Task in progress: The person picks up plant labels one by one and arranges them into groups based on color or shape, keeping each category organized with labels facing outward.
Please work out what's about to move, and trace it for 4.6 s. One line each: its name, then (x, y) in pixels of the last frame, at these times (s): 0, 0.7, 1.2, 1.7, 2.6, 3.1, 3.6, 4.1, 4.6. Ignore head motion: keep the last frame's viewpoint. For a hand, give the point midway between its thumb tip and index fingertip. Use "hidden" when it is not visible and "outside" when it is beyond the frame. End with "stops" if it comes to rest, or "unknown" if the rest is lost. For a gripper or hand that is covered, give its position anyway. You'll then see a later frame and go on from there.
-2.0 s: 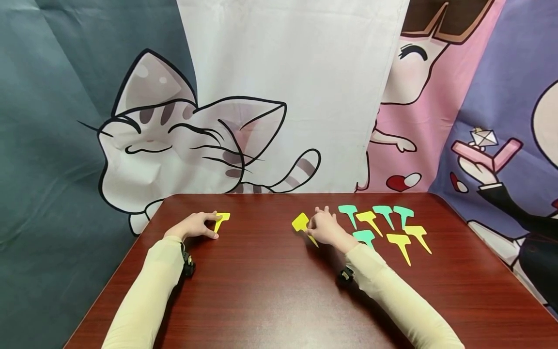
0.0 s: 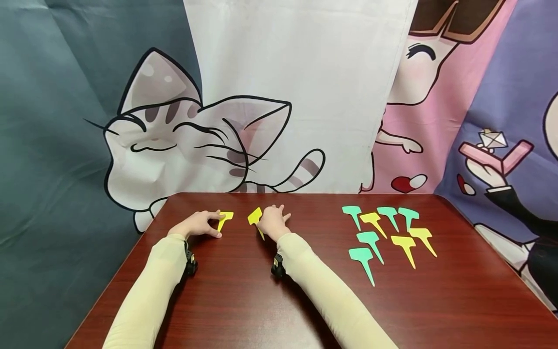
yellow T-shaped plant label: (255, 218) (248, 218) (245, 216) stops
right hand: (259, 223) (251, 224) (245, 222) (245, 221) (243, 220) (243, 222) (246, 220) (249, 215) (256, 216)

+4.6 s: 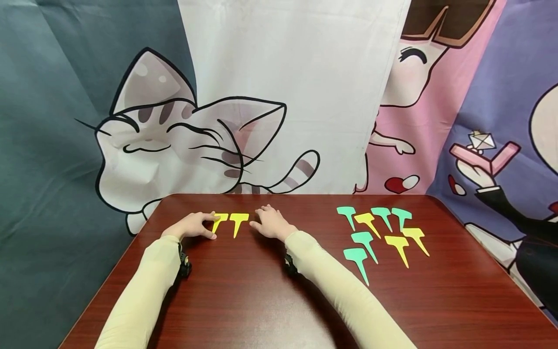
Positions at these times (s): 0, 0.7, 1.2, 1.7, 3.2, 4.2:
right hand: (251, 217) (270, 218) (286, 218) (302, 219) (358, 222) (374, 226)

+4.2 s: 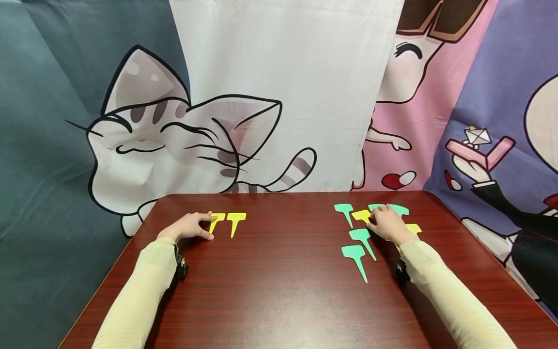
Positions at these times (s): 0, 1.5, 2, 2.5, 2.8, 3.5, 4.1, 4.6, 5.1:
yellow T-shaped plant label: (364, 217) (364, 214) (364, 212) (362, 212) (362, 212) (344, 210) (329, 210) (314, 212) (300, 214)
right hand: (371, 223) (372, 226) (371, 224) (371, 224) (369, 224) (352, 221) (335, 220) (322, 222) (307, 225)

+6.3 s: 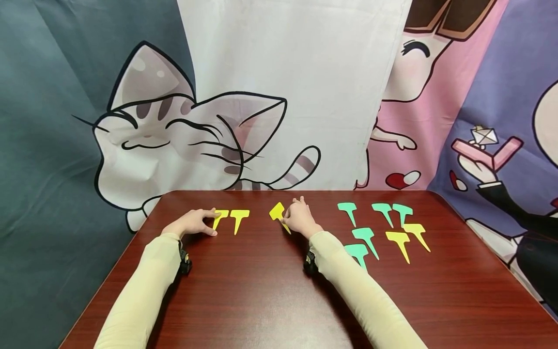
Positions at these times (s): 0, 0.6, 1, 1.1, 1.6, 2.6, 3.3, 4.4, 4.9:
yellow T-shaped plant label: (278, 213) (270, 214) (267, 214) (266, 214) (263, 215) (260, 215) stops
right hand: (284, 224) (274, 224) (270, 223) (269, 223) (265, 223) (261, 222) (259, 221) (265, 215) (271, 213)

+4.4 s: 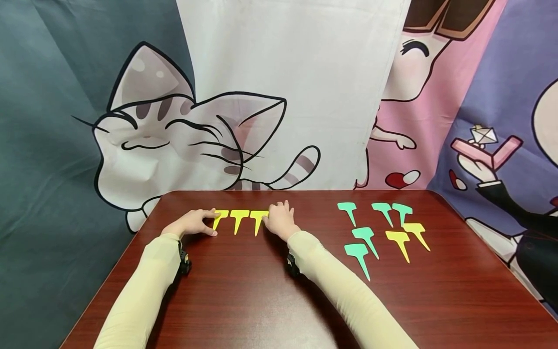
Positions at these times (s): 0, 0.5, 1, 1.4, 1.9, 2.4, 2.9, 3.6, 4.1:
right hand: (265, 215) (271, 213) (281, 213) (295, 214) (314, 215) (334, 219) (355, 226) (381, 236) (397, 240)

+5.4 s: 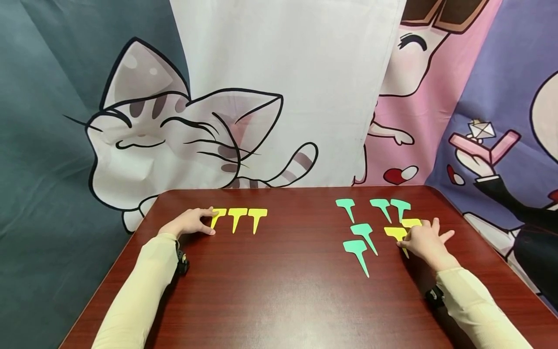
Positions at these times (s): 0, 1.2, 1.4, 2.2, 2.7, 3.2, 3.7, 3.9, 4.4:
yellow T-shaped plant label: (398, 235) (395, 234) (395, 234) (396, 233) (397, 232) (396, 232) (391, 230) (384, 228) (368, 224)
right hand: (404, 248) (404, 248) (404, 248) (404, 249) (404, 248) (402, 246) (398, 243) (392, 241) (374, 235)

